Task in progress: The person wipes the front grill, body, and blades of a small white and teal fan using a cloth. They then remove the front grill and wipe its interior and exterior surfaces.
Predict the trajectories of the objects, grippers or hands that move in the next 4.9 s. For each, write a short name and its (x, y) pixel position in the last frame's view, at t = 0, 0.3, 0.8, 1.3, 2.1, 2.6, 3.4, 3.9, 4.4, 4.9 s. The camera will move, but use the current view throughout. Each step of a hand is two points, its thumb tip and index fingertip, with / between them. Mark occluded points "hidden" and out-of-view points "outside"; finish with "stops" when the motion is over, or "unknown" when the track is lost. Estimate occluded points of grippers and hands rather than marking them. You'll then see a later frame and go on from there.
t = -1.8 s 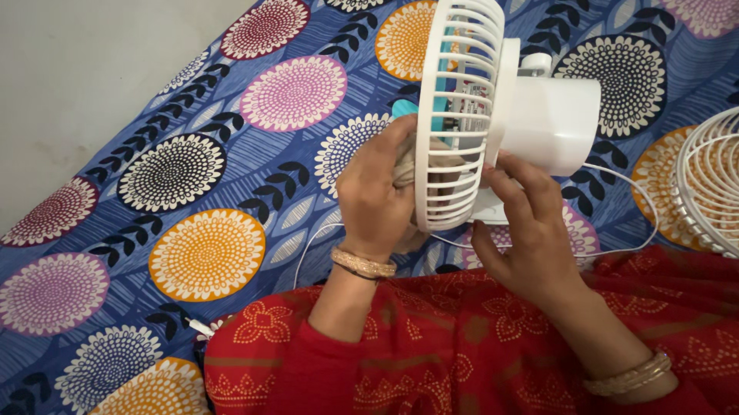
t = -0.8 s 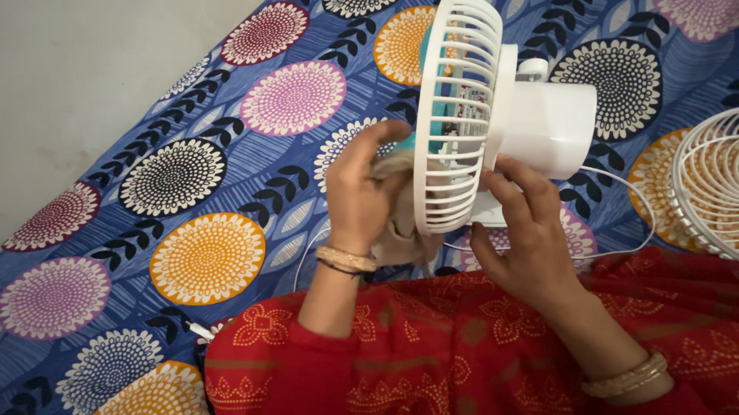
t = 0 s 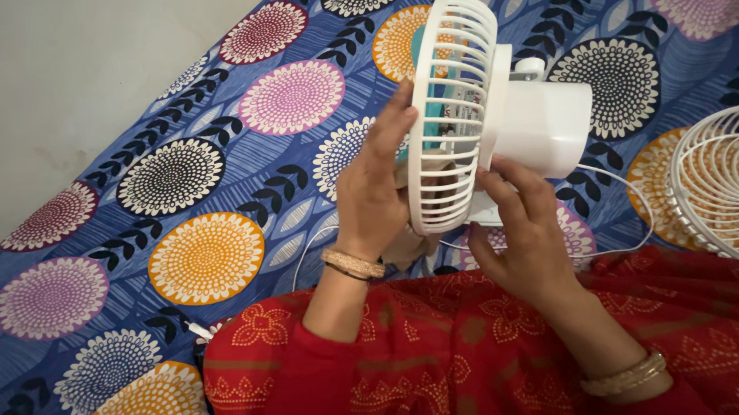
beige cloth: (406, 219) (410, 225) (407, 236) (401, 234) (397, 221) (402, 224) (395, 222) (390, 217) (343, 163) (367, 167)
left hand: (438, 163)/(408, 106) (437, 166)/(413, 105) (442, 176)/(424, 108) (450, 154)/(430, 92) (443, 116)/(425, 73) (435, 146)/(343, 74) (370, 146)/(387, 154) (359, 185)/(368, 183) (332, 154)/(349, 133) (385, 175)/(375, 148)

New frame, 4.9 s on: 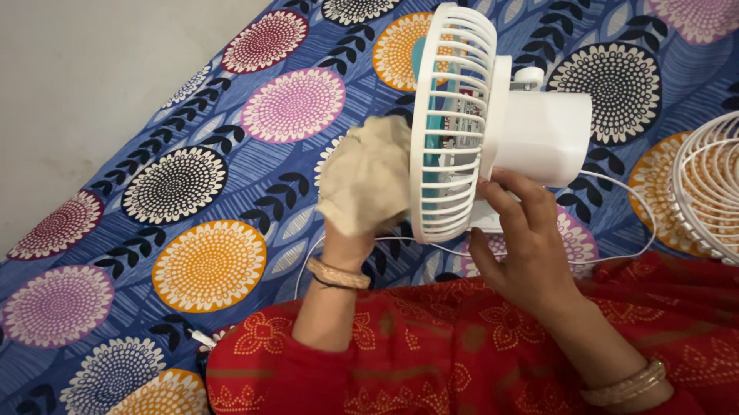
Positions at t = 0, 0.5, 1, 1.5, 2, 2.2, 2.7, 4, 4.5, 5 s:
beige cloth: (367, 175) (370, 181) (388, 184) (405, 186) (411, 189) (409, 186) (410, 178) (402, 178) (401, 151) (402, 152)
left hand: (385, 183)/(376, 156) (400, 175)/(390, 151) (412, 185)/(399, 152) (427, 199)/(420, 145) (444, 204)/(436, 153) (433, 187)/(426, 150) (448, 179)/(437, 129) (411, 163)/(396, 136) (463, 155)/(413, 96) (437, 150)/(408, 87)

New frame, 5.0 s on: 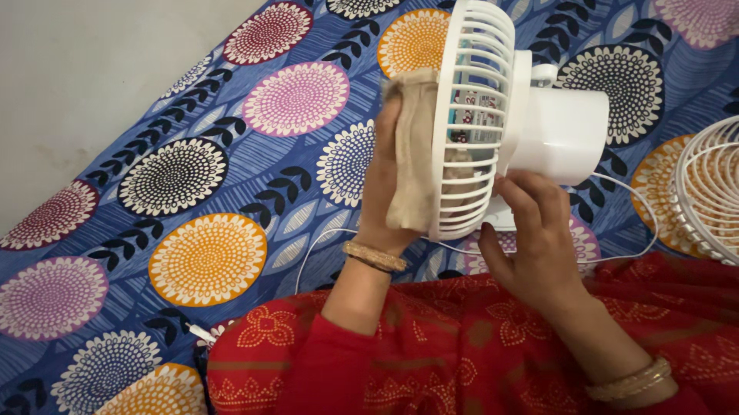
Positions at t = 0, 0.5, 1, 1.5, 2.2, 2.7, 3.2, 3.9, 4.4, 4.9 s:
small white fan with teal blades: (501, 134) (503, 134) (506, 136) (497, 133) (500, 127) (500, 127) (497, 128) (482, 126) (479, 126) (485, 129)
beige cloth: (416, 150) (412, 147) (414, 149) (339, 178) (575, 223) (634, 311) (588, 185) (547, 119) (550, 129) (526, 139)
left hand: (450, 148)/(423, 85) (434, 138)/(425, 103) (434, 151)/(429, 122) (417, 167)/(383, 115) (568, 254)/(568, 230) (446, 134)/(440, 122) (481, 156)/(482, 109) (477, 158)/(468, 119) (475, 161)/(469, 124) (478, 161)/(470, 126)
right hand: (488, 228)/(501, 181) (488, 229)/(501, 182) (489, 230)/(503, 182) (484, 228)/(493, 179) (577, 245)/(580, 219) (557, 224)/(558, 195) (540, 204)/(542, 170) (502, 140)/(515, 83) (499, 195)/(511, 144) (525, 115)/(523, 80)

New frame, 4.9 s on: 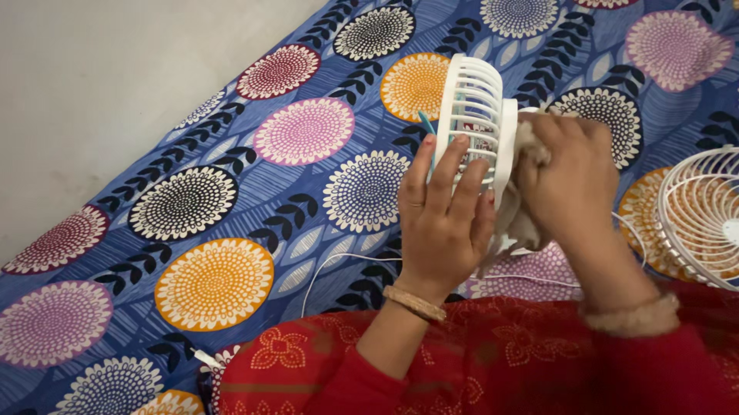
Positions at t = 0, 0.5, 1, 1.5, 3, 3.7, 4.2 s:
beige cloth: (529, 171) (544, 167) (538, 156) (536, 169) (542, 163) (524, 170) (533, 175)
right hand: (527, 149)/(524, 117) (511, 211)/(515, 166) (508, 191)/(519, 140) (560, 133)/(559, 114) (517, 193)/(525, 151) (521, 146)/(531, 121) (522, 129)/(535, 128)

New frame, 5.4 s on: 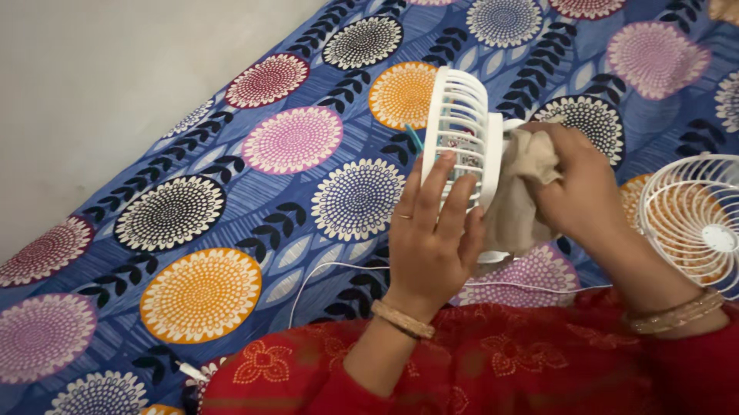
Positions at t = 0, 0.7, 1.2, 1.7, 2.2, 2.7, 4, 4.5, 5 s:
small white fan with teal blades: (479, 168) (475, 170) (477, 167) (479, 172) (482, 169) (487, 172) (491, 174) (488, 174) (495, 171)
beige cloth: (520, 190) (535, 201) (535, 152) (452, 111) (472, 102) (470, 204) (448, 107) (464, 221) (502, 245)
left hand: (480, 208)/(470, 174) (472, 204)/(459, 172) (475, 209)/(463, 175) (484, 214)/(464, 174) (490, 217)/(471, 180) (451, 226)/(416, 178) (440, 216)/(436, 221) (430, 228)/(435, 217) (433, 208)/(432, 214)
right hand: (529, 171)/(527, 129) (565, 188)/(575, 175) (563, 176)/(571, 135) (442, 136)/(438, 92) (461, 88)/(462, 74) (468, 244)/(467, 218) (453, 121)/(441, 101) (465, 255)/(460, 232) (511, 265)/(507, 240)

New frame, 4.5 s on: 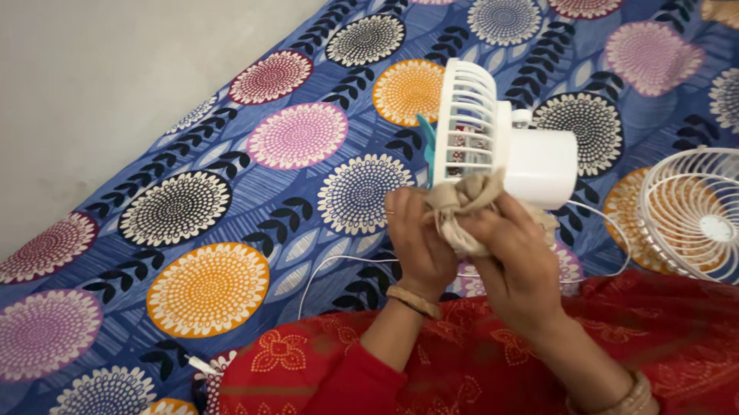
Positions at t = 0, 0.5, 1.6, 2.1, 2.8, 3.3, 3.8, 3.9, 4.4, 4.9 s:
small white fan with teal blades: (491, 161) (497, 158) (497, 153) (499, 173) (500, 179) (517, 187) (518, 165) (513, 164) (516, 166) (505, 194)
beige cloth: (468, 207) (501, 233) (534, 232) (554, 235) (584, 179) (603, 244) (600, 154) (596, 147) (612, 127) (734, 142)
left hand: (436, 214)/(438, 205) (439, 194)/(436, 202) (439, 180)/(434, 154) (490, 216)/(451, 167) (409, 185)/(360, 163) (401, 156)/(406, 132) (398, 173)/(403, 152) (398, 178)/(401, 156) (406, 202)/(409, 164) (394, 215)/(399, 184)
right hand: (469, 241)/(464, 218) (510, 253)/(506, 228) (508, 233)/(533, 206) (525, 236)/(548, 204) (548, 204)/(563, 169) (569, 213)/(566, 183) (583, 156)/(574, 150) (585, 151)/(576, 147) (624, 123)/(619, 117) outside

